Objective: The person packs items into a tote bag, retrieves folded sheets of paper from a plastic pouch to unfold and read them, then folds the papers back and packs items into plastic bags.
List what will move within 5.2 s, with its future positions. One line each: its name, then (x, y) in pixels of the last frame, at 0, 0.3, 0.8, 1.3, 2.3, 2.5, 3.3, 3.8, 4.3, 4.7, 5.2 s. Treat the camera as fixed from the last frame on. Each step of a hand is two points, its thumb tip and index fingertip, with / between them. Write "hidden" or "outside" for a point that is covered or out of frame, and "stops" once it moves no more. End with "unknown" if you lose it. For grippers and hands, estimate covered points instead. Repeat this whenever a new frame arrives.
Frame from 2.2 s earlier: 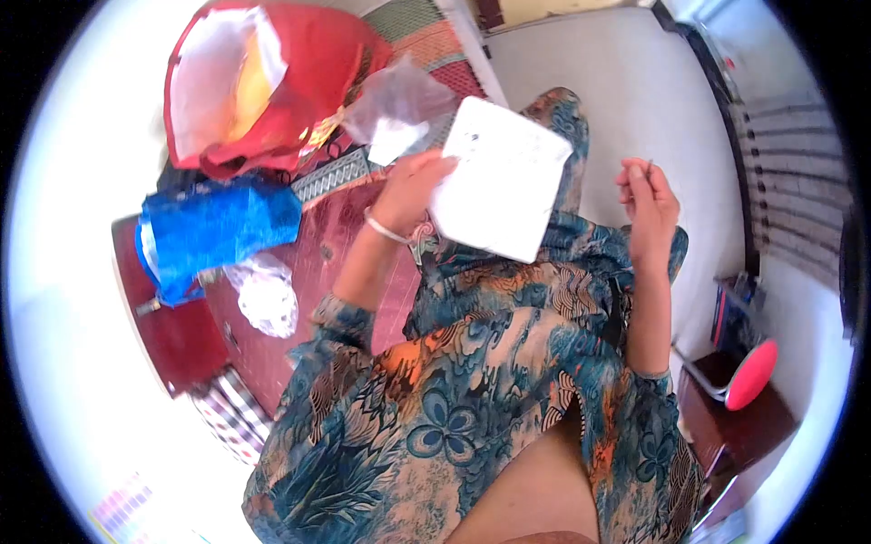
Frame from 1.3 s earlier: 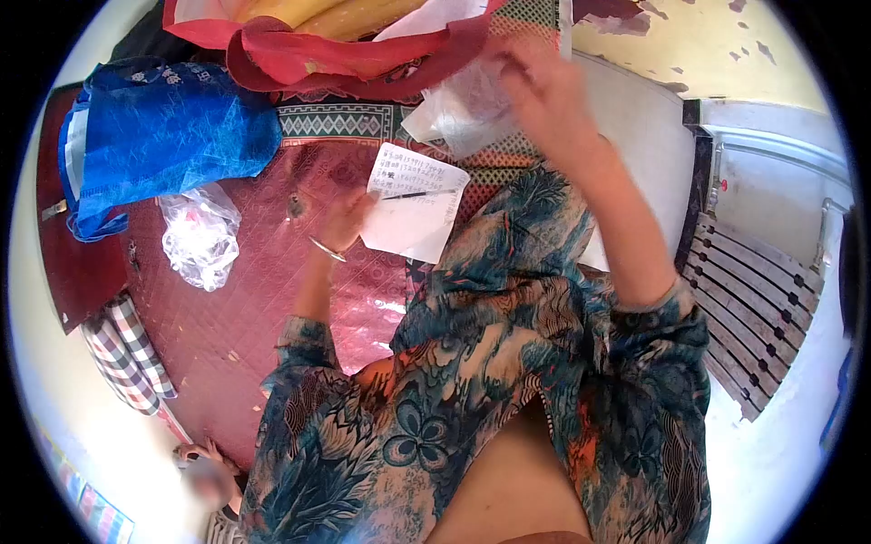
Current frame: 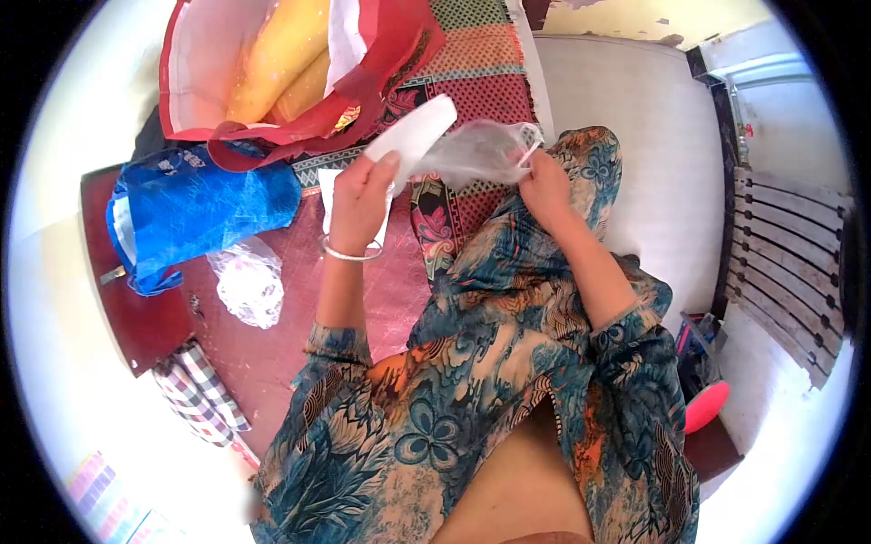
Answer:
clear plastic pouch: (479, 152) (480, 184) (411, 144) stops
lined sheet of handwritten paper: (412, 137) (404, 135) (618, 220) (660, 267) (673, 237) (661, 232) (650, 186) (647, 189) (639, 215) (650, 223) (659, 235)
left hand: (393, 157)/(397, 150) (358, 135)/(373, 108) (624, 185)/(640, 187) (676, 241)/(686, 248) (653, 289)/(678, 217) (648, 228)/(657, 220) (650, 186)/(635, 182) (657, 214)/(655, 203) (596, 138)/(616, 136) (583, 152)/(585, 114) (682, 221)/(675, 208)
right hand: (523, 168)/(518, 153) (491, 186)/(488, 164) (688, 277)/(659, 253) (704, 311)/(704, 286) (676, 253)/(682, 236) (683, 256)/(689, 239) (691, 266)/(721, 268) (642, 246)/(640, 221) (714, 282)/(703, 268) (709, 280)/(704, 270) (698, 285)/(700, 273)

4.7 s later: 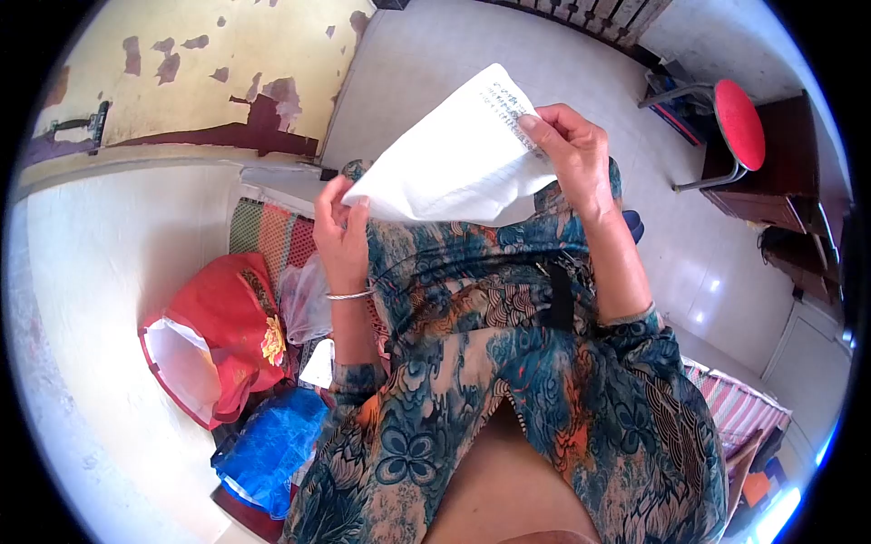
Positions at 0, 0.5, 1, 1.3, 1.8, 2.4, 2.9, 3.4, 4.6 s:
lined sheet of handwritten paper: (460, 160) (447, 166) (455, 181) (457, 166) (455, 166) (450, 165) (450, 170) (448, 174) (448, 177)
left hand: (363, 199)/(344, 180) (422, 147)/(416, 146) (385, 155)/(386, 146) (402, 171)/(397, 150) (391, 170)/(389, 149) (391, 169)/(388, 150) (390, 172)/(388, 151) (385, 175)/(382, 153) (383, 176)/(382, 159)
right hand: (524, 121)/(521, 120) (499, 145)/(497, 135) (514, 132)/(507, 120) (514, 131)/(509, 121) (528, 125)/(521, 130) (524, 122)/(518, 124) (522, 126)/(518, 131) (518, 129)/(524, 151) (521, 127)/(516, 143)

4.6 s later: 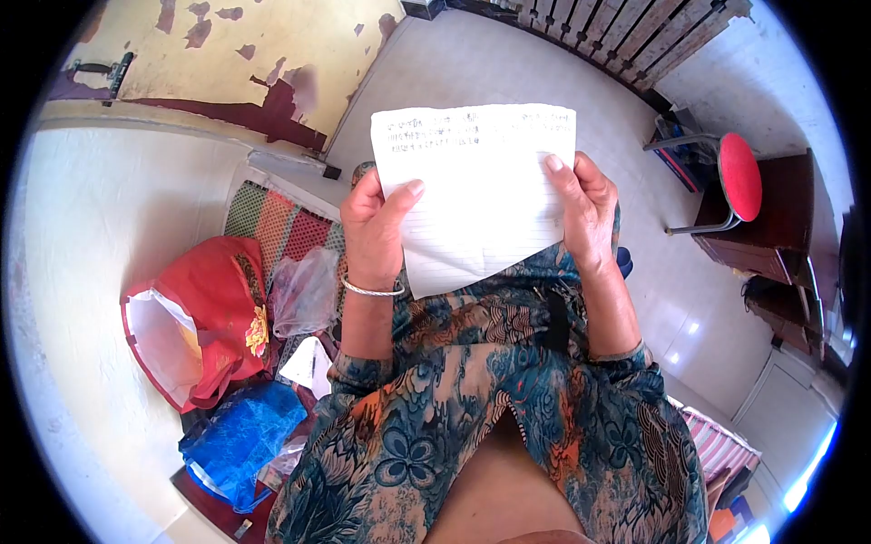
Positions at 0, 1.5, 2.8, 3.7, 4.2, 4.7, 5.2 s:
lined sheet of handwritten paper: (476, 193) (480, 187) (477, 204) (439, 186) (441, 189) (443, 188) (468, 182)
left hand: (415, 182)/(415, 165) (413, 185)/(415, 168) (416, 190)/(414, 190) (371, 179)/(370, 181) (374, 183)/(373, 182) (382, 185)/(379, 188) (408, 191)/(377, 149)
right hand: (552, 158)/(542, 172) (556, 155)/(549, 170) (547, 162)/(537, 164) (516, 185)/(516, 174) (520, 184)/(518, 182) (521, 178)/(519, 181) (545, 164)/(539, 165)

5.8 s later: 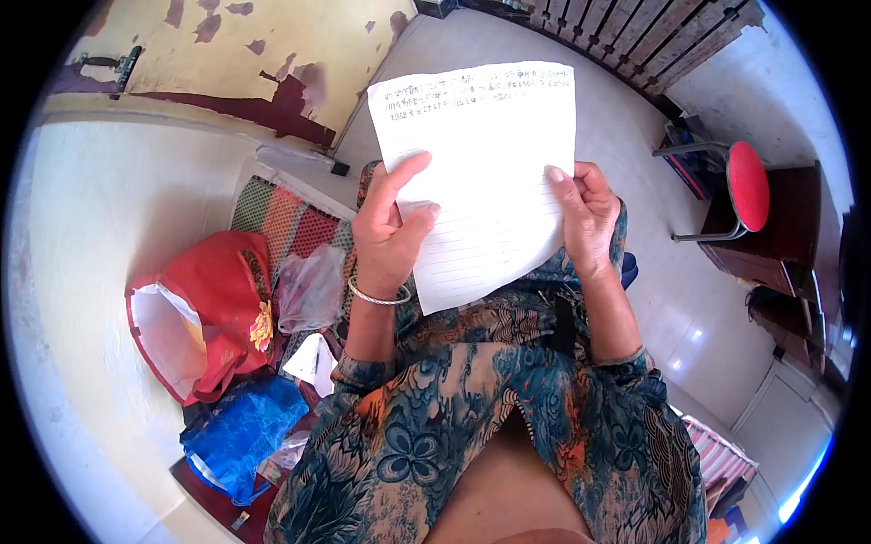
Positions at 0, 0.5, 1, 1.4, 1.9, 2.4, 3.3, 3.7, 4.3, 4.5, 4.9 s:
left hand: (432, 209)/(426, 158) (427, 220)/(416, 154) (424, 222)/(409, 150) stops
right hand: (556, 171)/(552, 170) (552, 174)/(548, 174) (551, 178)/(549, 176) (551, 180)/(553, 178) (549, 180)/(550, 178) (548, 181)/(549, 179) (549, 185)/(548, 189) stops

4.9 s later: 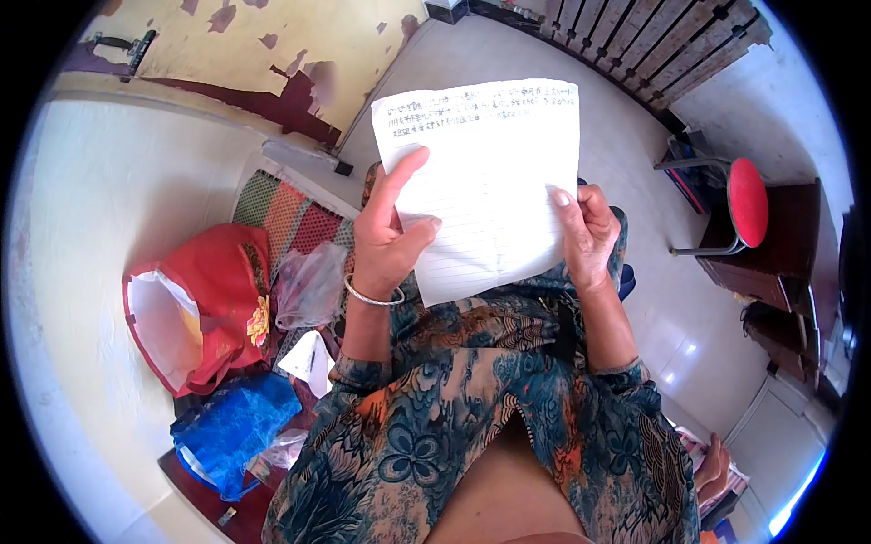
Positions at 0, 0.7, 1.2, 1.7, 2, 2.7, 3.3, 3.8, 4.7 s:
lined sheet of handwritten paper: (482, 188) (481, 188) (481, 187) (484, 186) (483, 186) (482, 189) (479, 190) (503, 190) (488, 223)
left hand: (434, 224)/(421, 155) (430, 225)/(418, 158) (429, 225)/(422, 157) (429, 225)/(424, 156) (430, 224)/(424, 157) (431, 225)/(422, 157) (431, 228)/(422, 161) (418, 201)/(400, 154) (418, 189)/(413, 159)
right hand: (558, 195)/(558, 198) (557, 196)/(557, 200) (558, 196)/(559, 203) (559, 195)/(559, 202) (558, 197)/(558, 202) (558, 196)/(557, 199) (555, 194)/(551, 193) (575, 184)/(567, 176) (557, 199)/(556, 190)

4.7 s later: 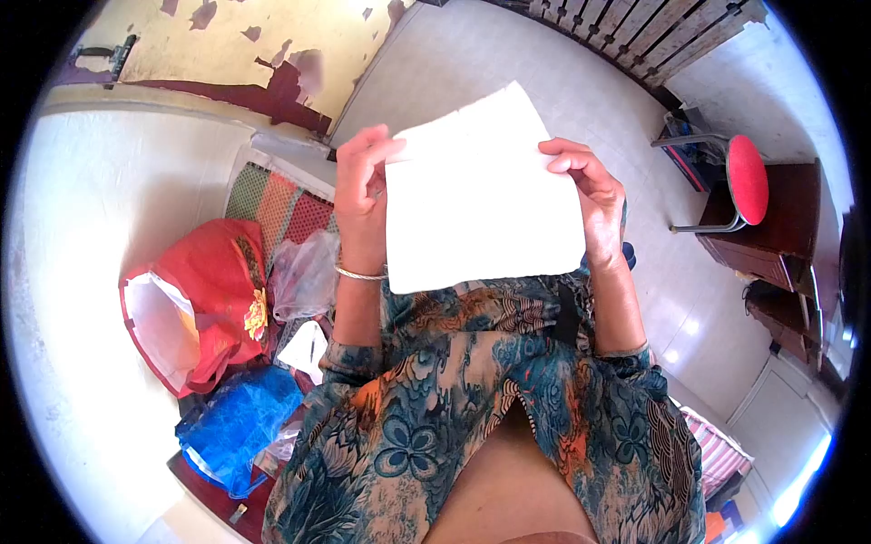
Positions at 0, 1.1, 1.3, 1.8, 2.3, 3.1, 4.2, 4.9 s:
lined sheet of handwritten paper: (482, 201) (461, 157) (468, 146) (470, 150) (453, 140) (493, 179) (497, 215) (469, 237)
left hand: (406, 170)/(399, 139) (414, 196)/(417, 186) (417, 189)/(417, 173) (423, 196)/(403, 166) (463, 178)/(457, 146) (448, 192)/(454, 190) (432, 186)/(450, 183) (445, 211)/(451, 188)
right hand: (553, 175)/(552, 165) (524, 192)/(517, 179) (524, 179)/(518, 171) (526, 182)/(526, 177) (498, 196)/(504, 179) (525, 176)/(521, 173) (539, 184)/(528, 187) (464, 210)/(463, 204)

